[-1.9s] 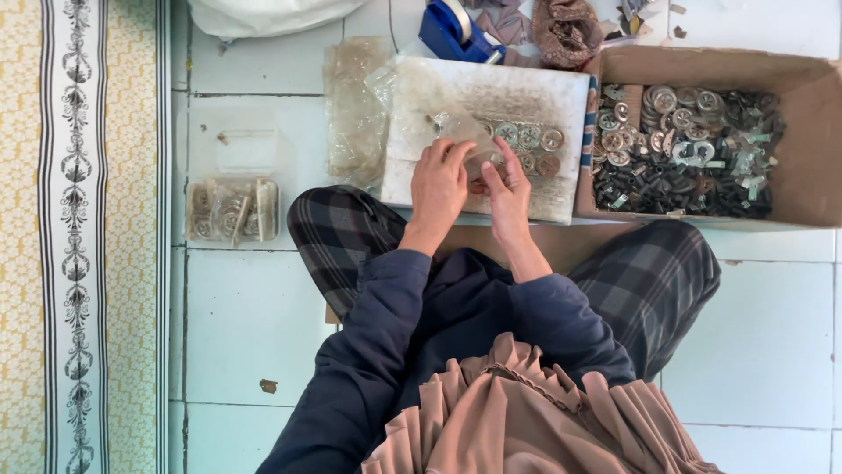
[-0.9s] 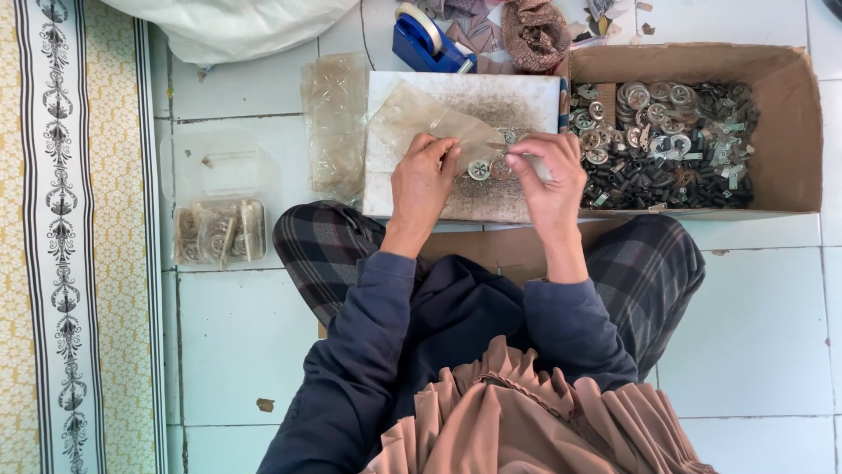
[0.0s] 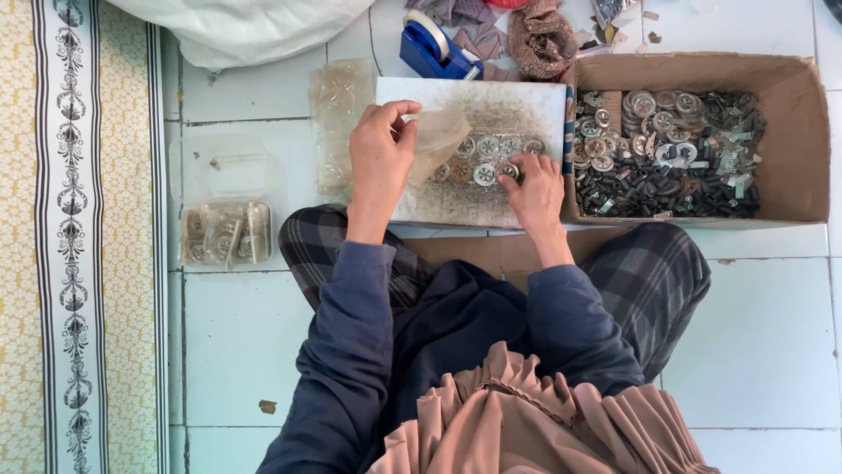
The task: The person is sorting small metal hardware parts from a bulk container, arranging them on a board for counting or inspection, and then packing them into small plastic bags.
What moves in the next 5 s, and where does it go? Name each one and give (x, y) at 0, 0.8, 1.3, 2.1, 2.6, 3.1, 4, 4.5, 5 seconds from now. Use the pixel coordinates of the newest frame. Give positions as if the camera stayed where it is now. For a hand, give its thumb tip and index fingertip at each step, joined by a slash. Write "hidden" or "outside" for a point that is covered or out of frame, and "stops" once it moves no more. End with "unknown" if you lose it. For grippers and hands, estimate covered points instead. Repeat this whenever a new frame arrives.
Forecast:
clear plastic bag: (432, 142) (438, 123) (431, 155) (438, 115) (405, 109) (412, 123) (426, 134) (411, 121) (420, 124)
round metal disc: (508, 171) (443, 123) hidden hidden hidden hidden hidden hidden hidden
round metal disc: (534, 147) (535, 145) (536, 144) (475, 104) hidden hidden hidden hidden hidden
round metal disc: (510, 146) (510, 146) (510, 146) (510, 146) (511, 146) (511, 145) (501, 127) hidden hidden
left hand: (410, 123)/(418, 111) (420, 117)/(428, 91) (406, 126)/(416, 114) (409, 118)/(428, 97) (372, 109)/(389, 78) (383, 123)/(399, 96) (397, 138)/(415, 110) (378, 126)/(394, 85) (391, 135)/(412, 102)
right hand: (501, 178)/(513, 163) (465, 104)/(463, 102) (530, 152)/(540, 135) (490, 101)/(496, 95) (482, 97)/(478, 91) (503, 153)/(510, 126) (498, 128)/(507, 114) (487, 99)/(487, 86) (484, 154)/(492, 146)

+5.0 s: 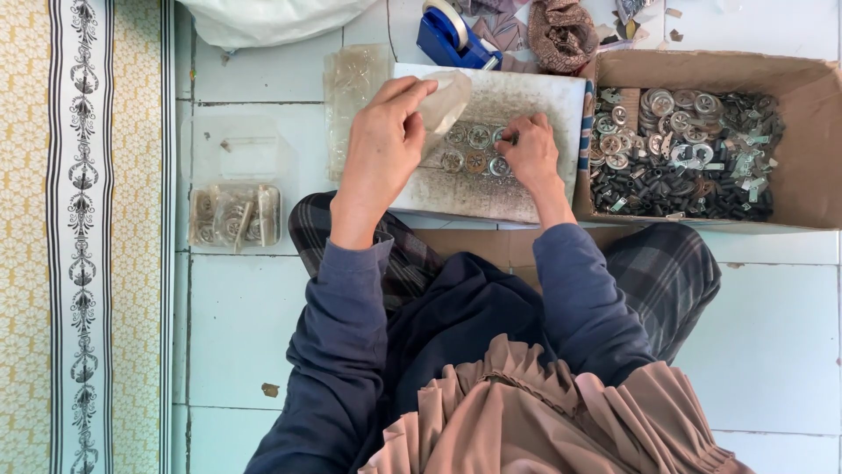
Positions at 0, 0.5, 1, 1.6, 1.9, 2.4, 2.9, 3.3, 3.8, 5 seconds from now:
clear plastic bag: (442, 108) (449, 114) (437, 118) (418, 87) (441, 122) (440, 118) (432, 115) (456, 137) (448, 126) (439, 110)
round silver metal disc: (499, 166) (499, 166) (499, 166) (497, 163) (502, 168) (444, 117) hidden hidden hidden hidden
round metal disc: (479, 137) (479, 137) (479, 137) (479, 137) (479, 137) (479, 137) (479, 137) (474, 124) (464, 101) hidden
left hand: (412, 118)/(435, 85) (417, 123)/(440, 88) (408, 117)/(432, 76) (391, 97)/(406, 53) (418, 121)/(438, 92) (424, 119)/(444, 83) (392, 110)/(415, 66) (436, 147)/(450, 106) (422, 124)/(453, 88) (408, 116)/(430, 73)
right hand: (499, 145)/(506, 137) (506, 139)/(512, 125) (472, 89)/(474, 66) (488, 166)/(499, 139) (494, 169)/(508, 158) (453, 90)/(453, 66) (502, 85)/(489, 55) (477, 143)/(485, 127) (471, 102)/(478, 92) (475, 169)/(484, 146)

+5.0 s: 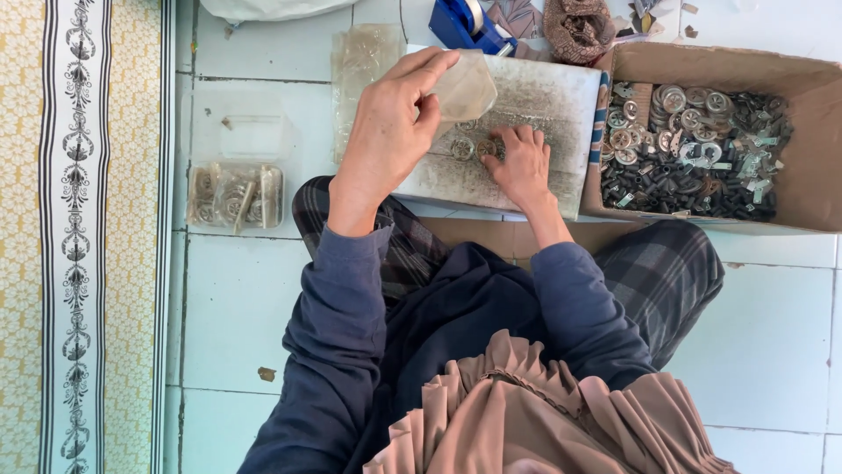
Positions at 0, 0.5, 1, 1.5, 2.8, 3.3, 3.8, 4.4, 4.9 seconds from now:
clear plastic bag: (462, 92) (468, 107) (445, 82) (456, 88) (448, 86) (463, 89) (487, 111) (507, 150) (534, 140)
round copper-toned metal disc: (488, 149) (523, 109) hidden hidden hidden hidden hidden hidden hidden
round metal disc: (466, 124) (466, 124) (466, 124) (466, 124) (466, 124) (476, 126) (533, 112) hidden hidden
left hand: (429, 97)/(455, 53) (437, 110)/(464, 70) (411, 83)/(439, 32) (423, 87)/(448, 39) (414, 82)/(442, 34) (431, 92)/(462, 46) (460, 113)/(490, 70) (482, 143)/(533, 108) (514, 183)/(513, 132)
right hand: (484, 158)/(494, 136) (519, 111)/(541, 99) (475, 121)/(480, 119) (461, 154)/(470, 138) (489, 93)/(492, 80) (480, 134)/(487, 119) (529, 119)/(554, 94) (481, 180)/(501, 127) (516, 147)/(526, 138)

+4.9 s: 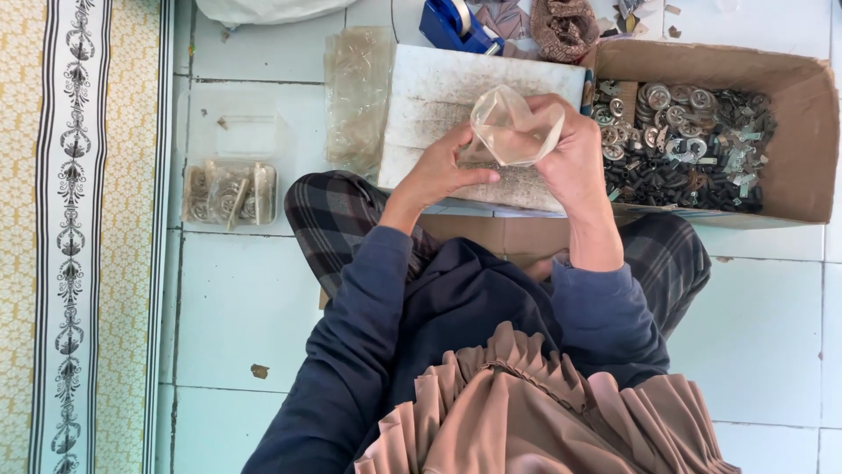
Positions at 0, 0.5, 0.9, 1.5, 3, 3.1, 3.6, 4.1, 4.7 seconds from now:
clear plastic bag: (516, 129) (520, 104) (475, 116) (543, 99) (549, 116) (551, 117) (536, 110) (554, 122) (557, 56)
left hand: (499, 173)/(498, 125) (511, 182)/(525, 171) (504, 175)/(513, 166) (519, 162)/(516, 135) (519, 178)/(503, 179) (514, 179)/(502, 178) (523, 185)/(519, 170) (537, 169)/(535, 153) (520, 133)/(517, 121)
right hand: (496, 134)/(506, 126) (540, 104)/(541, 79) (511, 145)/(516, 140) (513, 163)/(521, 164) (528, 152)/(535, 146) (536, 152)/(541, 147) (541, 153)/(547, 144) (556, 150)/(564, 138) (547, 107)/(550, 100)

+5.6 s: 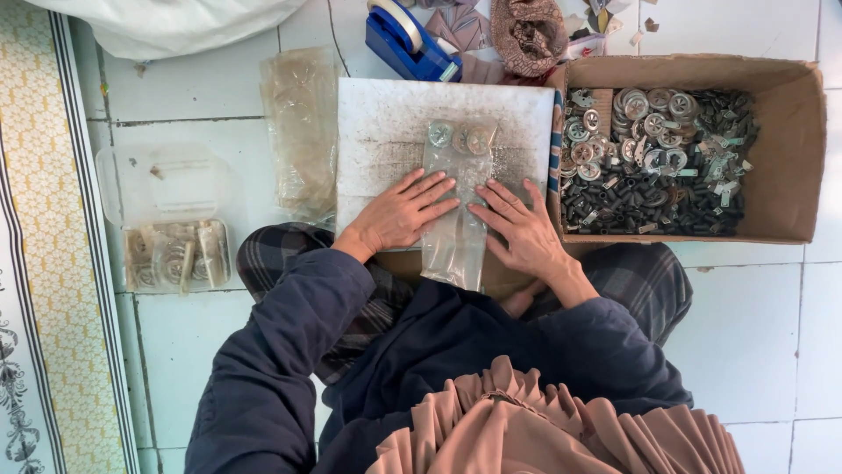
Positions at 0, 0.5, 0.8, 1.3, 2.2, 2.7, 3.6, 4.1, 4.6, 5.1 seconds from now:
clear plastic bag: (458, 200) (461, 202) (463, 198) (464, 186) (464, 170) (463, 171) (464, 179) stops
left hand: (439, 222)/(460, 200) (441, 223)/(464, 204) (446, 248)/(467, 228) (447, 225)/(454, 220) (453, 198)/(464, 184) (458, 229)/(458, 185) (453, 225)/(462, 209) (436, 200)/(436, 175) (453, 219)/(463, 196) (444, 206)/(453, 198)
right hand: (484, 233)/(470, 208) (509, 194)/(481, 169) (499, 251)/(470, 229) (490, 226)/(490, 219) (485, 184)/(485, 173) (486, 185)/(485, 163) (483, 216)/(476, 209) (486, 203)/(497, 180) (485, 205)/(486, 194) (475, 214)/(483, 205)

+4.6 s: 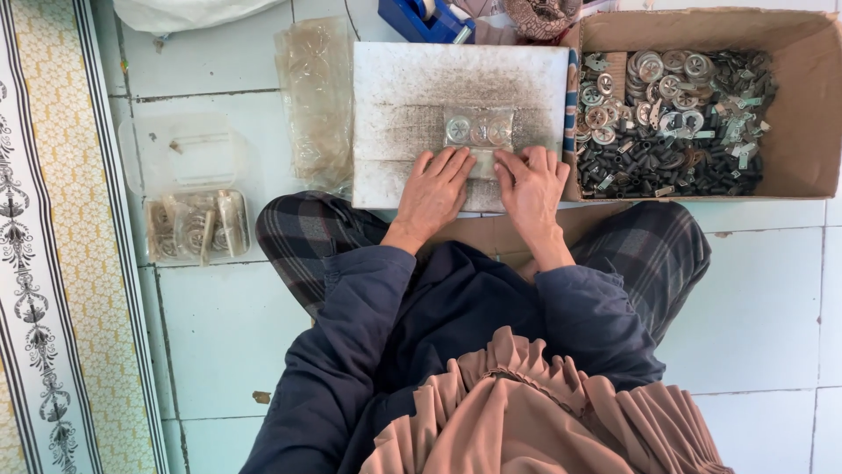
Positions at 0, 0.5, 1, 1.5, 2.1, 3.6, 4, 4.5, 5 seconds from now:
strip of clear tape: hidden hidden hidden hidden hidden (454, 25) (472, 38) (485, 35) (500, 114)
left hand: (466, 182)/(476, 158) (458, 169)/(466, 160) (457, 157)/(448, 162) (461, 158)/(464, 156) (464, 144)/(453, 140) (458, 141)/(465, 142) stops
right hand: (498, 167)/(499, 156) (489, 174)/(496, 165) (502, 156)/(511, 160) (505, 157)/(508, 152) (506, 139)/(520, 142) (458, 28)/(459, 29) (475, 46)/(481, 53) (484, 34)/(480, 35) (504, 108)/(501, 99)

